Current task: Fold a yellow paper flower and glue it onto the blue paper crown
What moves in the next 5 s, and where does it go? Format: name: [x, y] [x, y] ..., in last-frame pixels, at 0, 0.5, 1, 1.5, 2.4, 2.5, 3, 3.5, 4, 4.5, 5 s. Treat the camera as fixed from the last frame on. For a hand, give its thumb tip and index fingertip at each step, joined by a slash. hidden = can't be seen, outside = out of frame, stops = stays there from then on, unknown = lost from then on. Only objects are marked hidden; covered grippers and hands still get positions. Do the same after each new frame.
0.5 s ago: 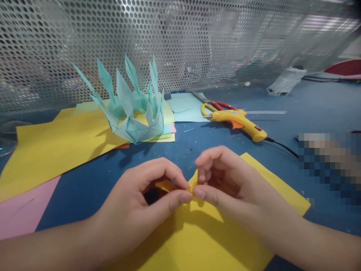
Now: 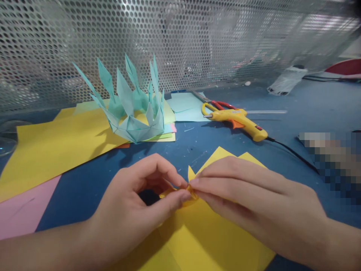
folded yellow paper flower: [191, 188] [189, 189] [191, 189] [190, 192] [191, 189] [192, 189] [193, 200] [191, 203] [196, 203] [196, 191] [197, 194]
left hand: [187, 193]/[179, 193] [181, 194]/[185, 200] [180, 194]/[190, 207] [181, 194]/[183, 208] [181, 188]/[191, 186] [183, 191]/[193, 185] [193, 197]/[200, 188] [191, 189]/[195, 198] [196, 199]/[210, 208] [187, 197]/[201, 213] [190, 201]/[199, 210]
right hand: [205, 189]/[191, 192] [208, 200]/[192, 200] [205, 197]/[196, 214] [187, 199]/[190, 197] [209, 169]/[197, 177] [209, 174]/[193, 182] [216, 181]/[196, 191] [209, 183]/[195, 194] [200, 188]/[198, 203] [200, 207]/[201, 215] [204, 205]/[190, 230]

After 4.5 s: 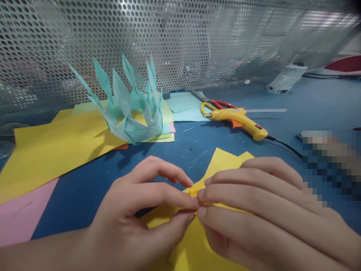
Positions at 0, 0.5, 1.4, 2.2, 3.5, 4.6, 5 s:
folded yellow paper flower: [195, 193] [196, 196] [198, 199] [200, 196] [195, 187] [197, 174] [199, 172]
left hand: [186, 199]/[201, 215] [190, 204]/[199, 213] [195, 201]/[200, 210] [187, 199]/[200, 209] [181, 192]/[193, 207] [184, 193]/[193, 208] [189, 195]/[199, 210]
right hand: [200, 211]/[201, 218] [203, 209]/[190, 233] [195, 200]/[196, 201] [235, 212]/[202, 223] [199, 194]/[187, 205] [190, 189]/[174, 186] [190, 193]/[170, 187]

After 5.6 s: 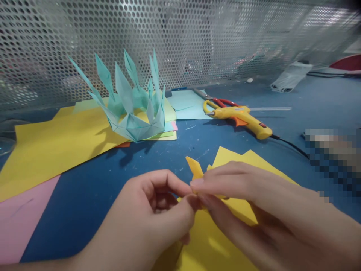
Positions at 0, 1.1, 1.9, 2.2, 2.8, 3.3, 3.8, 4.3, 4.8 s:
folded yellow paper flower: [197, 174] [193, 176] [193, 180] [193, 179] [194, 180] [195, 180] [193, 181] [194, 182] [193, 184]
left hand: [202, 217]/[188, 211] [199, 205]/[190, 206] [187, 189]/[184, 210] [194, 183]/[188, 207] [202, 218]/[194, 211] [199, 207]/[194, 215] [208, 215]/[205, 223] [195, 192]/[194, 194] [183, 195]/[191, 208]
right hand: [201, 196]/[181, 190] [213, 224]/[194, 219] [204, 241]/[186, 221] [207, 208]/[201, 213] [197, 200]/[195, 204] [182, 191]/[182, 188] [200, 201]/[192, 202] [207, 186]/[197, 207] [215, 192]/[198, 206]

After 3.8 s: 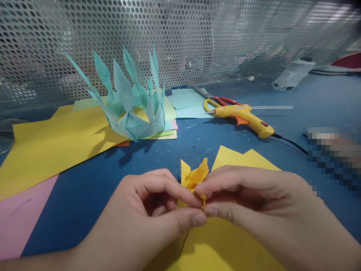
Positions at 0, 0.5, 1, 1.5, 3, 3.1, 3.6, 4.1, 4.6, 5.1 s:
folded yellow paper flower: [193, 181] [195, 182] [194, 184] [193, 182] [194, 183] [196, 185] [199, 193] [201, 187] [198, 190] [198, 182]
left hand: [210, 216]/[207, 224] [196, 191]/[195, 194] [184, 195]/[192, 208] [186, 193]/[188, 208] [181, 190]/[190, 178] [178, 197]/[194, 190] [174, 205]/[184, 199] [169, 197]/[197, 209] [176, 196]/[192, 217] [166, 190]/[191, 202]
right hand: [201, 201]/[193, 203] [208, 186]/[198, 207] [216, 192]/[199, 206] [212, 190]/[202, 208] [205, 185]/[193, 196] [210, 186]/[191, 202] [227, 201]/[206, 218] [195, 207]/[196, 205] [197, 204]/[192, 196] [219, 177]/[202, 198]

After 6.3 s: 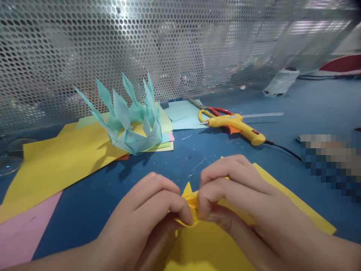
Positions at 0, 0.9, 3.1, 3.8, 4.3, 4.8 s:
folded yellow paper flower: [191, 204] [191, 202] [192, 198] [187, 207] [191, 206] [199, 218]
left hand: [166, 208]/[187, 227] [173, 213]/[193, 232] [176, 212]/[189, 229] [179, 216]/[181, 239] [177, 217]/[187, 236] [218, 227]/[200, 213]
right hand: [208, 191]/[205, 224] [195, 217]/[189, 219] [203, 214]/[194, 227] [201, 217]/[198, 230] [178, 218]/[183, 216] [231, 237]/outside

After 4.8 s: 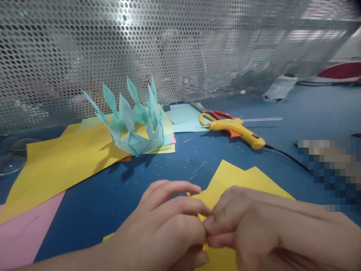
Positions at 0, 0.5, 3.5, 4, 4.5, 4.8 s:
folded yellow paper flower: [201, 219] [198, 219] [197, 232] [205, 229] [190, 190] [188, 185]
left hand: [220, 229]/[203, 215] [188, 228]/[194, 244] outside/[216, 264] [202, 244]/[211, 224] [204, 190]/[190, 201] [195, 176]/[179, 189]
right hand: [234, 236]/outside [190, 209]/[190, 201] [185, 240]/[218, 268] [220, 202]/[247, 243] [196, 203]/[200, 209] [206, 195]/[197, 210]

